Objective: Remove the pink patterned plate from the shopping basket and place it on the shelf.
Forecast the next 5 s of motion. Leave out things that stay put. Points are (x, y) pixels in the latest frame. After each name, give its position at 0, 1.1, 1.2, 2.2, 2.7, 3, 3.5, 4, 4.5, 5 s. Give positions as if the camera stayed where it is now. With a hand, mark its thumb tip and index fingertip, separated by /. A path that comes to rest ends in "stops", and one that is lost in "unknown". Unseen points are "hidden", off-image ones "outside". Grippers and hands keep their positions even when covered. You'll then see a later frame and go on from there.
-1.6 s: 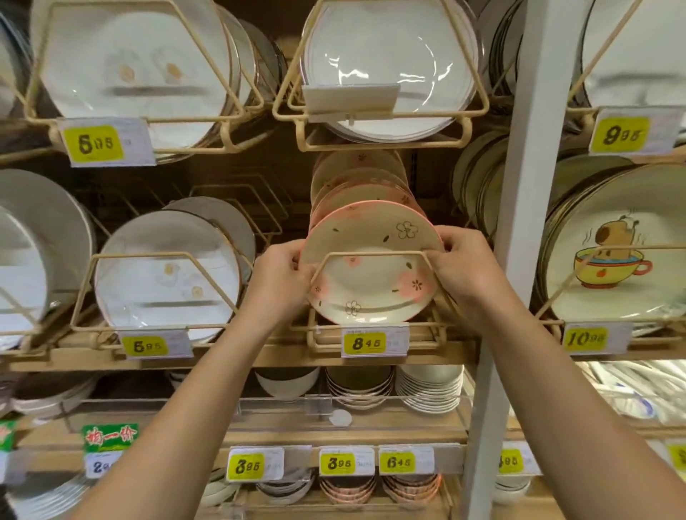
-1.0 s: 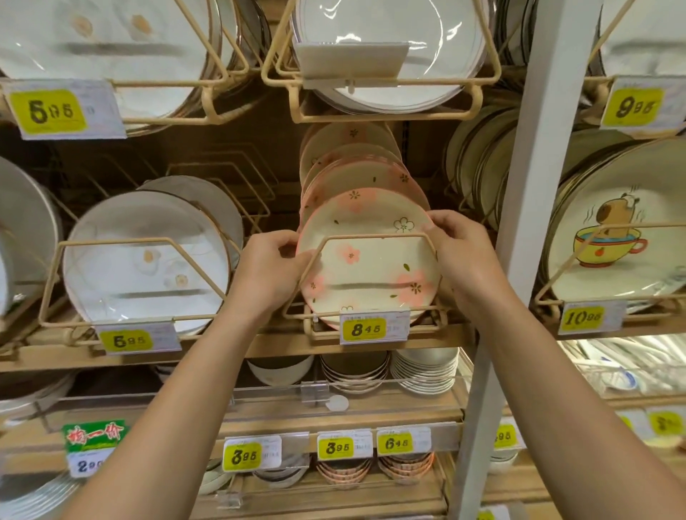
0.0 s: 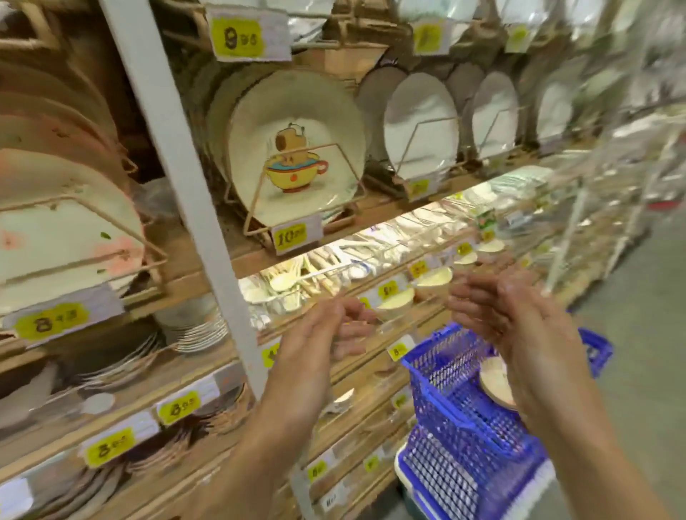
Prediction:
pink floral plate: (497, 383) (497, 383) (497, 383) (497, 383) (514, 390) (514, 391) (514, 370) (522, 315) (534, 287) (553, 365)
left hand: (338, 300)/(371, 310) (624, 359)/(648, 366) (609, 339)/(632, 343) (497, 370)/(503, 375) (516, 392)/(513, 403) (517, 390)/(514, 406) (505, 367)/(496, 382) (509, 304)/(506, 306) (524, 275)/(523, 276) (582, 380)/(581, 379)
right hand: (499, 278)/(467, 281) outside outside (520, 353)/(514, 356) (509, 367)/(503, 362) (507, 369)/(502, 360) (513, 341)/(510, 338) (533, 290)/(531, 291) (542, 243)/(535, 255) (529, 305)/(544, 322)

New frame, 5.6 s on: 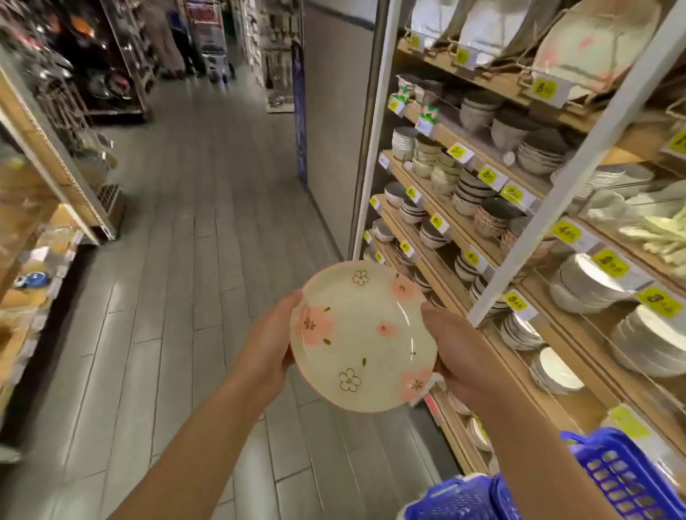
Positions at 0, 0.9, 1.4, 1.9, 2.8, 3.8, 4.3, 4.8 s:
pink floral plate: (363, 336) (418, 169) (506, 87) outside (602, 2) (595, 37) stops
left hand: (301, 294)/(325, 312) (376, 142)/(395, 155) (467, 57)/(483, 68) outside outside outside (602, 242)/(598, 257) outside
right hand: (413, 315)/(408, 332) (463, 148)/(447, 139) (565, 63)/(555, 45) outside outside outside (679, 463)/(650, 397) outside

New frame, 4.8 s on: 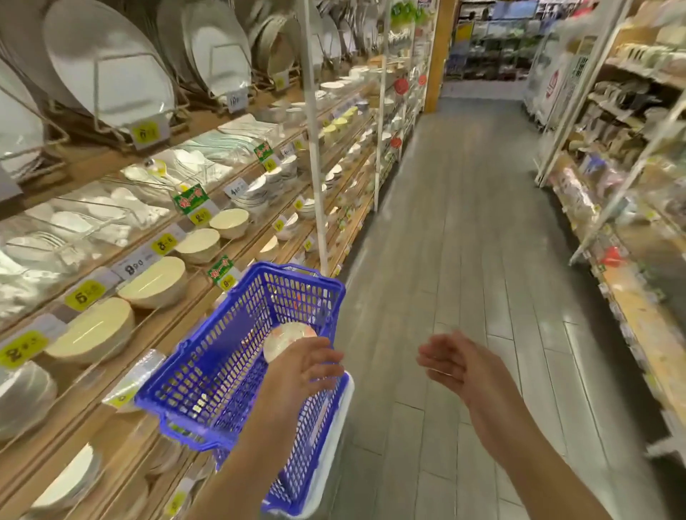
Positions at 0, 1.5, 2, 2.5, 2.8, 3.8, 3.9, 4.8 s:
pink floral plate: (288, 340) (288, 340) (292, 347) (292, 347) (281, 325) (218, 331) (209, 372) hidden
left hand: (309, 346)/(332, 347) (256, 326)/(263, 325) (291, 353)/(287, 368) (286, 351)/(280, 369) (267, 332)/(265, 343) (169, 366)/(184, 350) (155, 430)/(182, 399) unknown
right hand: (452, 334)/(427, 344) (288, 306)/(289, 312) (289, 333)/(287, 323) (287, 329)/(290, 324) (280, 301)/(282, 298) (197, 280)/(190, 297) (176, 314)/(174, 339) unknown

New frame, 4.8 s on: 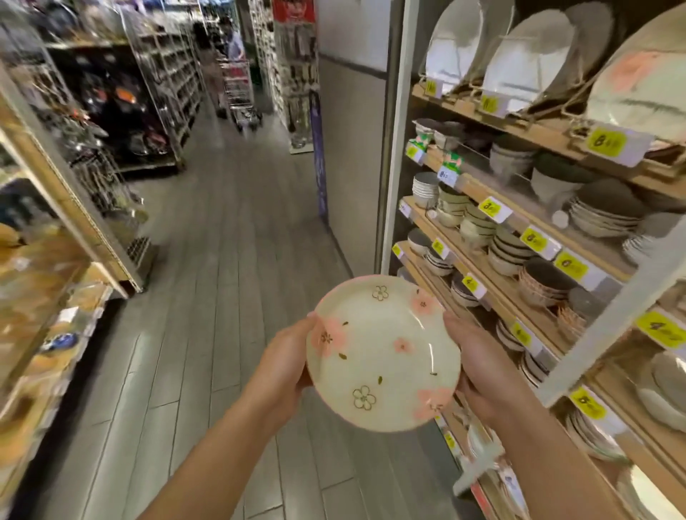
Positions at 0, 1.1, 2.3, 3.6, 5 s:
pink floral plate: (384, 353) (518, 98) outside (660, 52) (664, 69)
left hand: (319, 314)/(351, 331) (480, 77)/(505, 74) outside (621, 4)/(667, 18) (634, 20)/(657, 16)
right hand: (441, 310)/(415, 313) (599, 72)/(567, 56) outside outside outside

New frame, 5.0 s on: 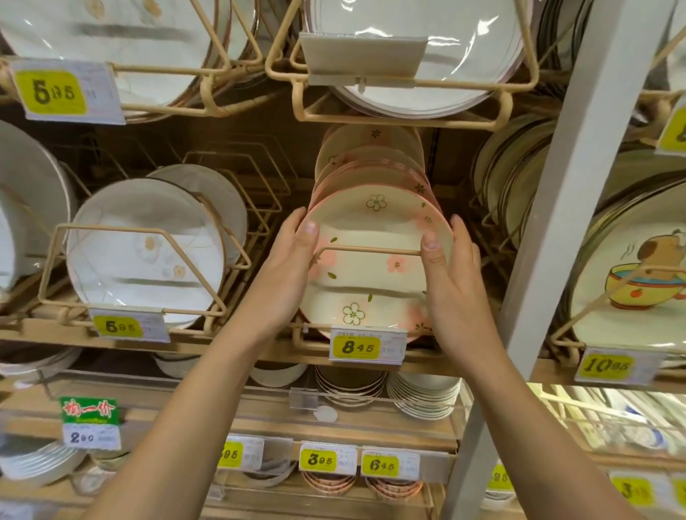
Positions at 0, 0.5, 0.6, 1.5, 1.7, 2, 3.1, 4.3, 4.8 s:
left hand: (314, 215)/(308, 198) (315, 325)/(350, 295) (368, 396)/(415, 378) unknown
right hand: (434, 233)/(452, 205) (522, 384)/(487, 344) (606, 476)/(549, 438) unknown

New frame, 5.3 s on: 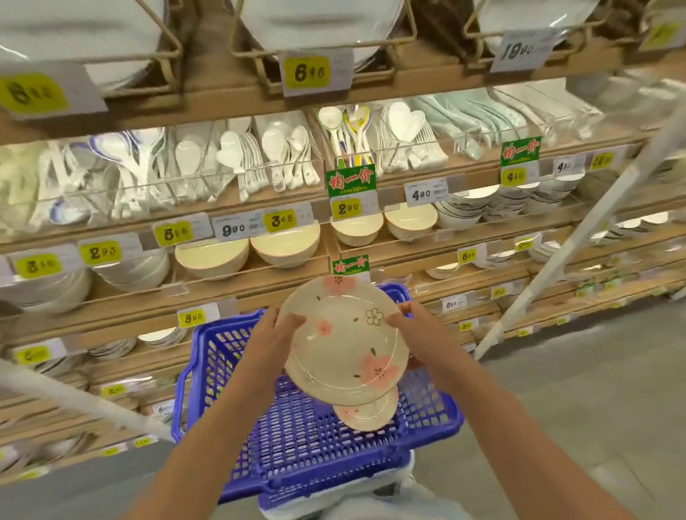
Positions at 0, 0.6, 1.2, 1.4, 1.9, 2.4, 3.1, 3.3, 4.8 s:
pink floral plate: (345, 340) (241, 396) outside outside hidden outside hidden hidden outside
left hand: (301, 314)/(306, 310) (159, 433)/(145, 406) unknown
right hand: (386, 315)/(385, 313) (265, 325)/(243, 327) outside outside outside outside unknown

